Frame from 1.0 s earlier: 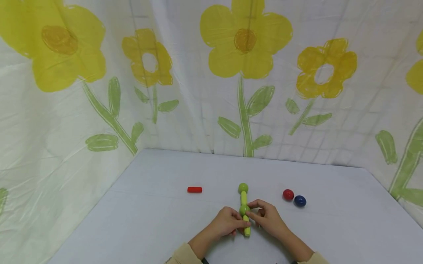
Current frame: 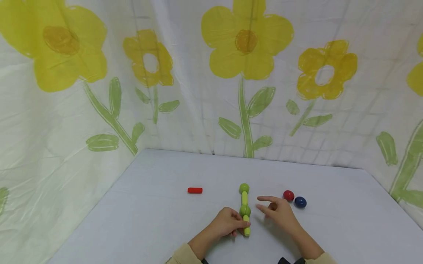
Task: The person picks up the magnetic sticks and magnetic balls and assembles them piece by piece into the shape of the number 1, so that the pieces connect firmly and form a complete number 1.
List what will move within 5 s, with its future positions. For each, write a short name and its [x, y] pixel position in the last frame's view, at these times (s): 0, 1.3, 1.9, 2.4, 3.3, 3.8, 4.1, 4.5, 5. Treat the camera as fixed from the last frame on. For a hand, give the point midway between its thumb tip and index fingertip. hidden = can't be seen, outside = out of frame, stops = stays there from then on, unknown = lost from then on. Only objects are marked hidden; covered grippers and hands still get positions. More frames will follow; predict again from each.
blue magnetic ball: [300, 202] [300, 202] [300, 202] [300, 202] [300, 201] [301, 203] [301, 204] [298, 210] [294, 213]
right hand: [255, 203] [303, 189] [308, 198] [305, 201] [297, 201] [298, 203] [299, 204] [296, 209] [292, 213]

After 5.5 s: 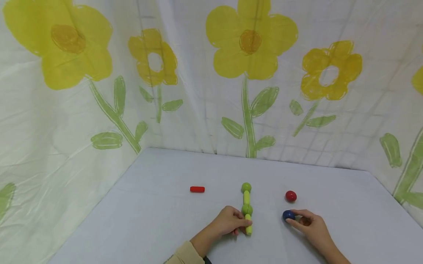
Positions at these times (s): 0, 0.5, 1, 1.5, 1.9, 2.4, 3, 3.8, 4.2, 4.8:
blue magnetic ball: [289, 216] [277, 221] [269, 227] [263, 232] [259, 238] [253, 241] [249, 241] stops
left hand: [247, 225] [247, 225] [247, 225] [247, 225] [247, 225] [247, 225] [247, 226] [247, 225] [245, 223] [236, 209]
right hand: [286, 216] [274, 221] [266, 227] [260, 232] [256, 236] [251, 241] [247, 241] stops

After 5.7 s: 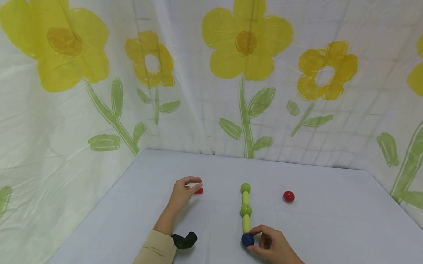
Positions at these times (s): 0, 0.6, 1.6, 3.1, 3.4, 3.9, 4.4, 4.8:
left hand: [199, 183] [191, 185] [191, 191] [193, 192] [194, 191] [196, 190] stops

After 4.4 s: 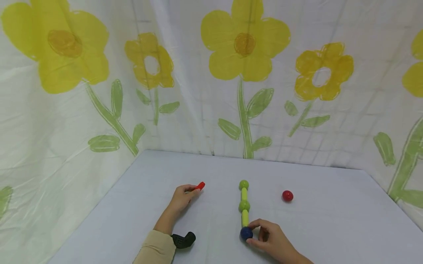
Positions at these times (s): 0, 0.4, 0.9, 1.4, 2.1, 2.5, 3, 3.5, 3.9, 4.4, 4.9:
green magnetic stick-and-ball chain: [245, 206] [244, 204] [244, 201] [243, 198] stops
blue magnetic ball: [246, 233] [246, 231] [246, 227] [244, 223] stops
red magnetic stick: [200, 187] [201, 188] [205, 193] [206, 193] [219, 217] [226, 224] [230, 229] [232, 229] [232, 229] [235, 232] [235, 232]
left hand: [196, 190] [197, 191] [201, 195] [203, 196] [217, 218] [223, 226] [228, 230] [230, 230] [230, 230] [233, 234] [232, 233]
right hand: [245, 234] [244, 232] [244, 227] [242, 224] [242, 221] stops

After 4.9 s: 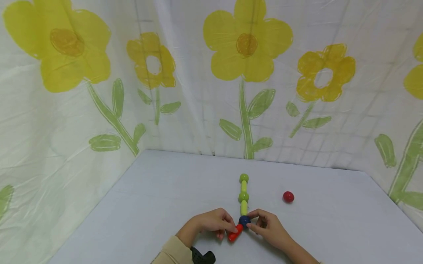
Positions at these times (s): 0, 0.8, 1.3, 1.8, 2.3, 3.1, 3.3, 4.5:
red magnetic stick: [236, 233] [243, 237] stops
left hand: [233, 234] [240, 238] [244, 239] stops
right hand: [244, 220] [244, 220] [245, 221] [245, 221] [246, 216] [264, 196] [267, 193] [286, 187]

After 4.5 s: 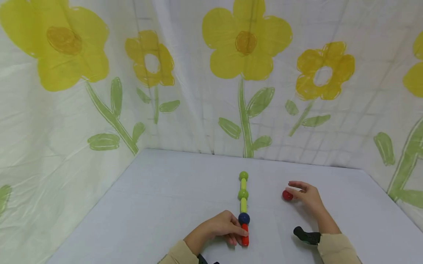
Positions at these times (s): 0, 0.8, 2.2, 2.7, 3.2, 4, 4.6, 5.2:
red magnetic ball: [288, 195] [288, 196] [287, 208] [282, 216] [278, 224] [270, 235] [266, 240] [263, 243]
right hand: [285, 186] [284, 193] [283, 206] [279, 215] [275, 221] [267, 233] [263, 238] [259, 241]

